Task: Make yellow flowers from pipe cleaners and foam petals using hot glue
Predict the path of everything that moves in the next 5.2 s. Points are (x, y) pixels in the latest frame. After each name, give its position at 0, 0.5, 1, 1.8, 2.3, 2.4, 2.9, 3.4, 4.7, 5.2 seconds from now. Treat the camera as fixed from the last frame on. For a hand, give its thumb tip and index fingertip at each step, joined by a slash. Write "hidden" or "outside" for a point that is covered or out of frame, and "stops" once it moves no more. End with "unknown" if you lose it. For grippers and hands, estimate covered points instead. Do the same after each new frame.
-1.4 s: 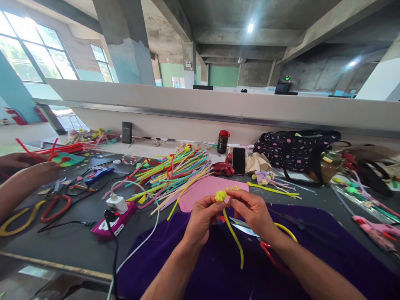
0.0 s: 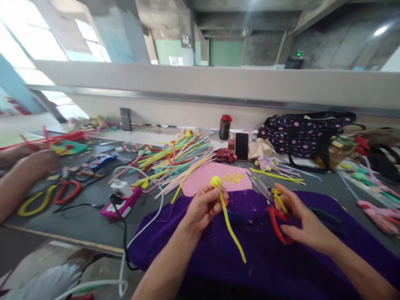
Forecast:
scissors with red and yellow handles: (274, 206) (242, 196) (241, 202) (241, 203) (240, 202) (240, 202) (240, 201) (241, 201) (248, 195) (252, 194)
left hand: (219, 189)/(223, 194) (218, 188)/(223, 191) (225, 194)/(230, 193) (226, 195)/(228, 197) (226, 193)/(228, 197) (226, 193)/(228, 197) (225, 193)/(228, 194) (224, 192)/(226, 195) (219, 188)/(220, 193) (219, 194)/(221, 199)
right hand: (277, 220)/(274, 186) (237, 210)/(235, 179) (240, 215)/(241, 187) (240, 215)/(240, 186) (240, 213)/(240, 186) (239, 213)/(240, 186) (238, 212)/(240, 186) (237, 211)/(241, 186) (243, 208)/(244, 185) (248, 204)/(247, 183)

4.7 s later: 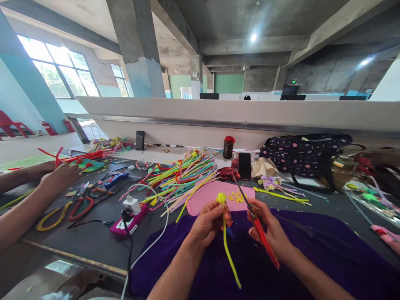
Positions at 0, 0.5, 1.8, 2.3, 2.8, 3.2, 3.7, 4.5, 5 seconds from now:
yellow pipe cleaner flower: (224, 223) (224, 226) (221, 216) (221, 223) (219, 222) (225, 224) (228, 223) (232, 226) (232, 225)
scissors with red and yellow handles: (253, 214) (257, 214) (279, 246) (282, 250) (292, 248) (302, 217) (255, 218) (251, 221) (251, 219)
left hand: (225, 206)/(227, 211) (225, 211)/(227, 217) (224, 204)/(223, 208) (222, 205)/(223, 209) (221, 205)/(222, 212) (228, 210)/(230, 217) (232, 211)/(233, 215) (235, 213)/(235, 222) (236, 210)/(235, 217)
right hand: (249, 228)/(249, 204) (253, 224)/(252, 202) (249, 207)/(246, 210) (294, 258)/(281, 236) (305, 255)/(290, 223) (319, 246)/(284, 207) (248, 236)/(250, 204) (245, 241)/(246, 209) (246, 234)/(247, 208)

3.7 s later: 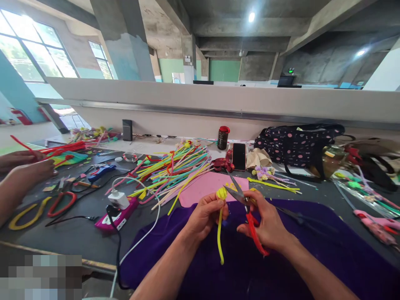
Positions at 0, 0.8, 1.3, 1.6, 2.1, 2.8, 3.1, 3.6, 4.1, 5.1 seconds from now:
yellow pipe cleaner flower: (221, 216) (224, 218) (225, 217) (225, 217) (225, 217) (217, 212) (209, 211) (212, 210) (207, 206) (212, 211)
scissors with red and yellow handles: (249, 209) (244, 213) (244, 211) (244, 211) (245, 211) (251, 205) (265, 221) (276, 236) stops
left hand: (225, 203)/(226, 207) (228, 205)/(228, 214) (229, 202)/(228, 209) (230, 202)/(227, 208) (229, 202)/(227, 206) (220, 198)/(220, 206) (211, 197)/(210, 204) (212, 195)/(213, 200) (204, 190)/(205, 192) (214, 195)/(213, 196)
right hand: (241, 226)/(244, 196) (238, 231)/(240, 200) (239, 225)/(240, 199) (239, 222)/(241, 197) (239, 221)/(241, 198) (244, 215)/(245, 195) (264, 233)/(258, 212) (287, 239)/(274, 227) (216, 209)/(218, 219) (213, 192)/(210, 188)

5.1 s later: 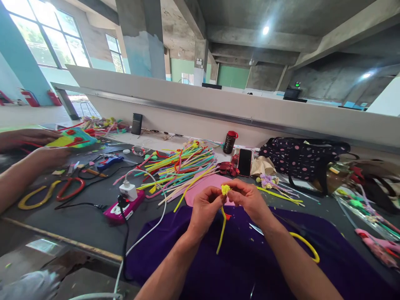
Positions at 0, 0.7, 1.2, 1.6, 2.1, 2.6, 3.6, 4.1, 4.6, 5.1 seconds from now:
yellow pipe cleaner flower: (224, 212) (224, 211) (228, 207) (235, 212) (233, 208) (226, 208) (225, 210) (223, 207) (223, 208) (223, 211)
left hand: (227, 196)/(224, 197) (226, 196)/(224, 197) (226, 190)/(226, 187) (222, 192)/(225, 186) (222, 195)/(224, 194) (220, 193)/(221, 192) (220, 192)/(221, 191) (219, 191)/(221, 196) (218, 192)/(219, 199) (225, 198)/(226, 198)
right hand: (228, 193)/(223, 189) (230, 193)/(224, 186) (226, 195)/(225, 199) (230, 192)/(227, 198) (225, 195)/(225, 202) (220, 197)/(222, 204) (218, 196)/(221, 208) (217, 196)/(219, 207) (216, 198)/(218, 209) (228, 197)/(225, 186)

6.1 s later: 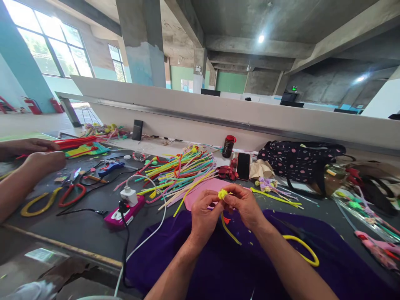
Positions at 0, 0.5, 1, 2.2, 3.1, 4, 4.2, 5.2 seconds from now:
yellow pipe cleaner flower: (222, 213) (217, 212) (224, 210) (217, 218) (218, 219) (221, 218) (225, 218) (242, 219)
left hand: (226, 201)/(226, 203) (215, 197)/(218, 196) (219, 197)/(219, 196) (223, 199)/(220, 203) (228, 205)/(227, 207) (229, 203)/(228, 205) (231, 205)/(231, 208) (243, 222)/(243, 226)
right hand: (225, 198)/(223, 194) (215, 206)/(215, 211) (220, 199)/(221, 203) (233, 191)/(230, 193) (231, 194)/(227, 193) (252, 188)/(246, 185) (253, 206)/(249, 205) (275, 200)/(272, 204)

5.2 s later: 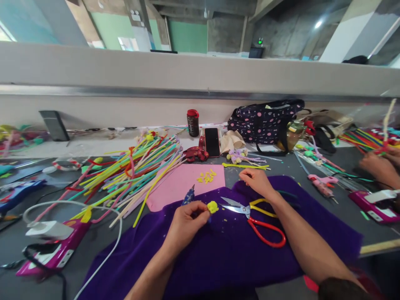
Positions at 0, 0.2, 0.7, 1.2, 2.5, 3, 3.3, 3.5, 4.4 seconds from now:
yellow pipe cleaner flower: (209, 212) (190, 214) (166, 204) (167, 206) (165, 215) (182, 219) (214, 226) (216, 224) (219, 229)
blue hot glue gun: (192, 203) (192, 203) (192, 203) (192, 203) (206, 186) (209, 186) (210, 183) (210, 183) (205, 189)
left hand: (210, 216)/(210, 219) (197, 205)/(195, 207) (168, 193)/(167, 192) (173, 194)/(171, 192) (169, 201)/(169, 200) (190, 209)/(188, 210) (211, 227)/(215, 231) (212, 227)/(219, 231) (213, 230)/(219, 236)
right hand: (243, 177)/(241, 181) (242, 176)/(240, 180) (242, 187)/(241, 192) (241, 213)/(239, 217) (210, 190)/(199, 193) (211, 191)/(203, 196) (213, 188)/(205, 191) (213, 188)/(204, 192) (210, 192)/(202, 203)

